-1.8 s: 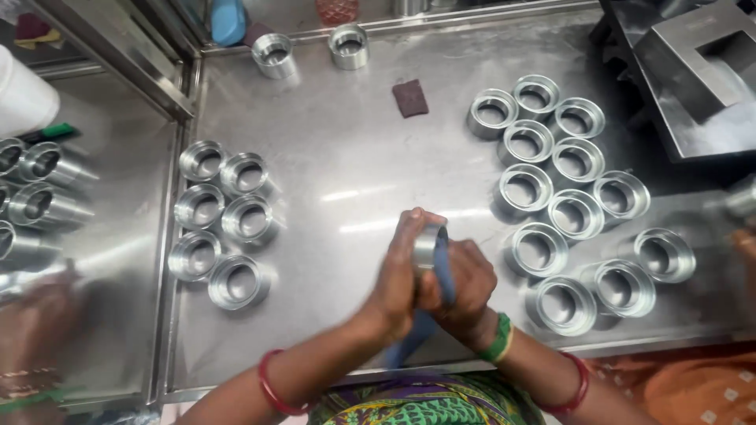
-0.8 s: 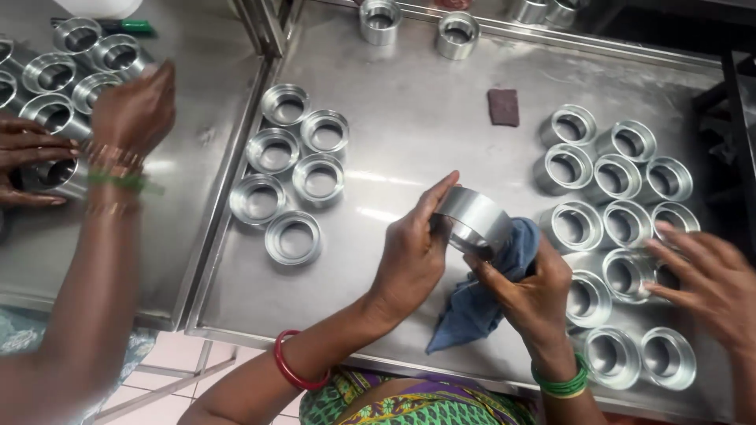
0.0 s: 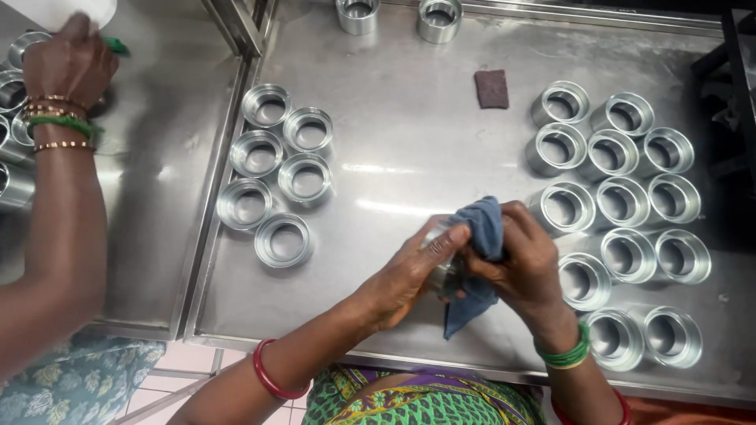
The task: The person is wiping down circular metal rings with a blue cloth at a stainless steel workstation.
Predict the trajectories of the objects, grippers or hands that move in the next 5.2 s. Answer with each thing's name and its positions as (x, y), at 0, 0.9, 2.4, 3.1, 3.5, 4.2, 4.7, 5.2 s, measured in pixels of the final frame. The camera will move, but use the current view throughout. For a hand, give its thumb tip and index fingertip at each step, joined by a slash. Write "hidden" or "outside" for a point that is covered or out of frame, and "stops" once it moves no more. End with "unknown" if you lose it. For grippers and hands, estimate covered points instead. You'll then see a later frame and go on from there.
blue cloth: (475, 254) (501, 251) (588, 328) outside (620, 316) (497, 334) (486, 331) (491, 307)
shiny metal ring: (446, 262) (460, 225) (353, 154) stops
shiny metal ring: (581, 281) (581, 281) hidden (550, 272) (520, 278) (475, 285) (454, 316) (458, 285)
left hand: (455, 234)/(471, 234) (461, 240)/(467, 197) (709, 290)/(701, 218) (568, 312)/(558, 288) (519, 247)/(531, 263) (432, 232)/(454, 251) (432, 294)/(463, 284) (460, 259)/(473, 254)
right hand: (457, 249)/(477, 219) (481, 224)/(471, 242) outside outside (610, 335)/(631, 303) (520, 277)/(499, 267) (428, 361)/(441, 306) (430, 325)/(441, 305)

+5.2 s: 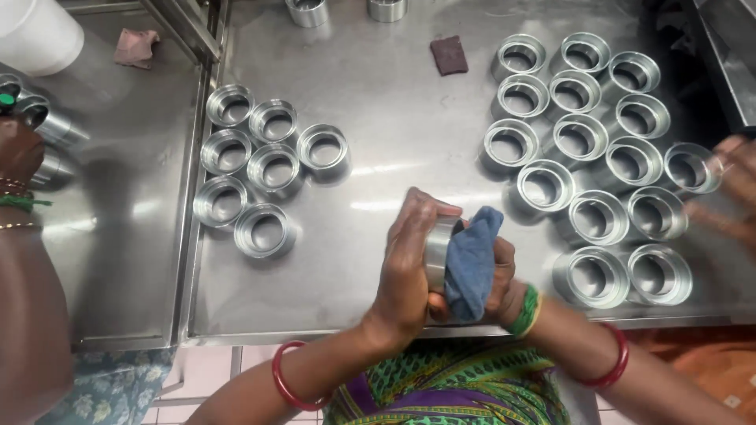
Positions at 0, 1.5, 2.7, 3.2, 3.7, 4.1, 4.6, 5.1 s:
blue cloth: (472, 266) (448, 301) (444, 313) (460, 233) (429, 292) (528, 284) (549, 241) (596, 334)
shiny metal ring: (442, 254) (427, 260) (434, 243) (399, 265) (355, 255) (336, 249) (315, 200) (315, 200)
left hand: (433, 222)/(448, 217) (420, 245)/(438, 215) (444, 246)/(432, 214) (399, 212)/(412, 220) (333, 253)/(355, 223) (320, 238)/(334, 216) (425, 225)/(409, 184) (682, 319)/(642, 281)
right hand: (418, 293)/(425, 272) (441, 258)/(444, 245) (492, 213)/(462, 238) (420, 243)/(431, 223) (409, 283)/(417, 283) (561, 252)/(547, 227) (565, 277)/(543, 218) (689, 383)/(678, 323)

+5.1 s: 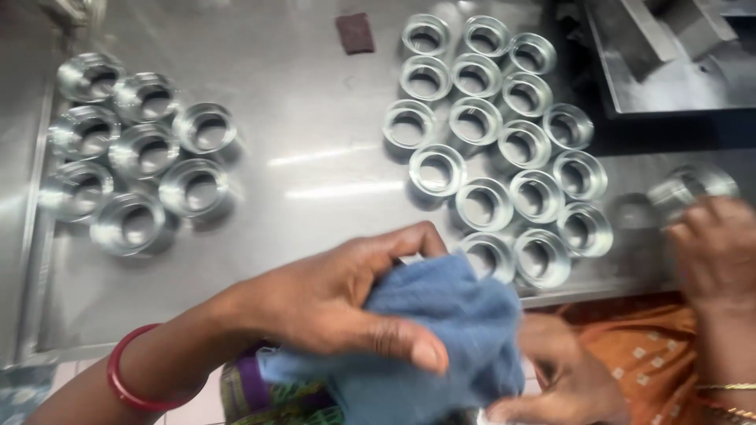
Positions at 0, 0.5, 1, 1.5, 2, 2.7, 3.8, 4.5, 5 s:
blue cloth: (431, 336) outside (382, 272) (304, 349) (316, 332) (333, 279) (346, 264) (415, 284) (475, 301)
shiny metal ring: (484, 257) (476, 273) (404, 290) (292, 315) (306, 283) (297, 269) (135, 283) (131, 277) (131, 277)
shiny metal ring: (437, 170) (437, 170) (437, 170) (437, 170) (437, 170) (437, 170) (437, 170) (437, 170) (322, 218)
left hand: (432, 342)/(436, 295) (453, 299)/(454, 291) (318, 225)/(356, 241) (249, 268)/(287, 269) (250, 220)/(295, 237) (287, 290)/(300, 240) (101, 235)/(155, 239) (271, 225)/(272, 199) (333, 235)/(323, 234)
right hand: (526, 368)/(522, 314) (555, 273)/(537, 215) (511, 229)/(452, 224) (313, 238)/(293, 264) (365, 221)/(311, 249) (319, 275)/(317, 272) (349, 243)/(358, 226) unknown

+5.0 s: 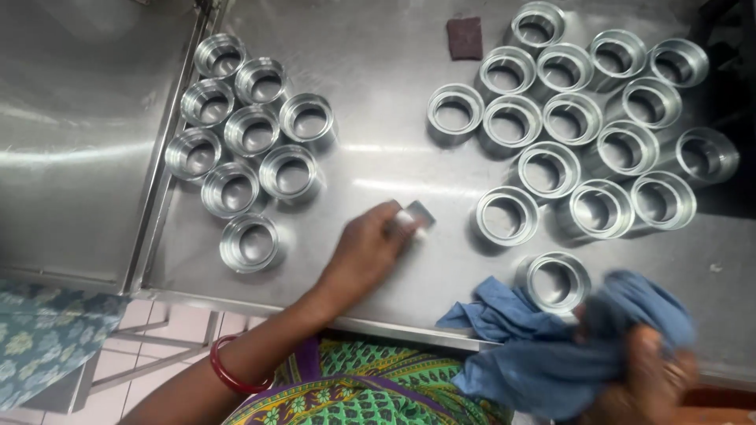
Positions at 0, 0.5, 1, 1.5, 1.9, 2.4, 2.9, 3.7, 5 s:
blue cloth: (573, 348) (427, 282) (373, 261) (319, 326) (402, 245) (390, 256) (385, 281) (366, 330) (374, 318)
shiny metal ring: (411, 221) (377, 266) (343, 244) (345, 215) (381, 240) (374, 240) (358, 249) (393, 238) (353, 249)
left hand: (424, 241)/(413, 238) (353, 219)/(371, 256) (329, 241)/(352, 219) (326, 242)/(333, 194) (357, 188)/(404, 203) (383, 199)/(414, 209) (382, 229)/(384, 196) (398, 237)/(398, 203) (368, 239)/(365, 210)
right hand: (641, 334)/(619, 304) (448, 219)/(436, 218) (349, 255)/(368, 236) (364, 233)/(376, 193) (363, 275)/(385, 247) (370, 265)/(394, 250) (371, 252)/(388, 230) (442, 212)/(412, 233) (379, 271)/(404, 242)

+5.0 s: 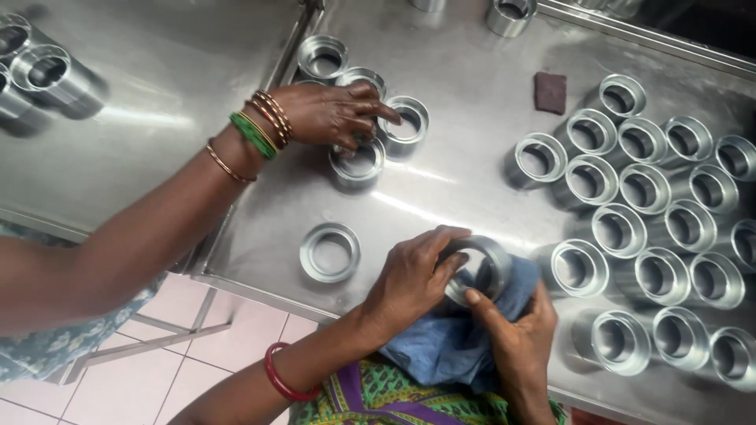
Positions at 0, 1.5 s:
blue cloth: (455, 336) (585, 364)
shiny metal ring: (475, 272) (465, 250)
left hand: (465, 260)/(468, 233) (727, 330)/(657, 302)
right hand: (469, 293)/(493, 270) outside

